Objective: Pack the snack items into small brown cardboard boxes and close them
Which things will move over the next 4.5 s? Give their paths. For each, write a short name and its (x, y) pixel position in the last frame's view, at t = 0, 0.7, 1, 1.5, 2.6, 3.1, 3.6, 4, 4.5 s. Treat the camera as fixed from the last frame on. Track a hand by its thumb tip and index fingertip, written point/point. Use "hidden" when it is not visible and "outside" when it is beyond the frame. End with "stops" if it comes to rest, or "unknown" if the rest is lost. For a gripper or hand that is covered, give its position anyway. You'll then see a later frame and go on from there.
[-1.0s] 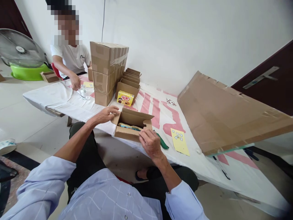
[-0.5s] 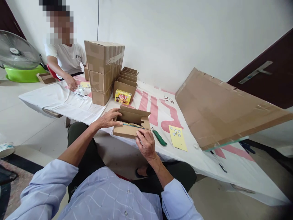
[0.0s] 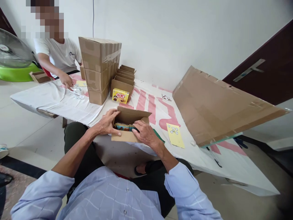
small open brown cardboard box: (130, 125) (132, 126) (132, 124) (134, 124) (143, 114) (143, 114) (138, 111) (137, 106) (131, 117)
turquoise snack packet: (126, 128) (128, 129) (128, 126) (138, 110) (164, 131) (142, 126) (136, 124) (136, 117) (135, 109)
left hand: (121, 135)/(121, 112) (121, 138)/(122, 110) (122, 133)/(121, 110) (125, 123)/(124, 108) (130, 114)/(133, 108) (125, 123)/(123, 116) (125, 125)/(124, 119) (128, 119)/(125, 115) (122, 110)/(121, 105)
right hand: (133, 129)/(131, 127) (135, 132)/(134, 127) (138, 129)/(136, 128) (146, 113)/(149, 115) (156, 128)/(151, 128) (144, 129)/(141, 125) (140, 125)/(139, 124) (139, 120)/(139, 119) (142, 112)/(140, 112)

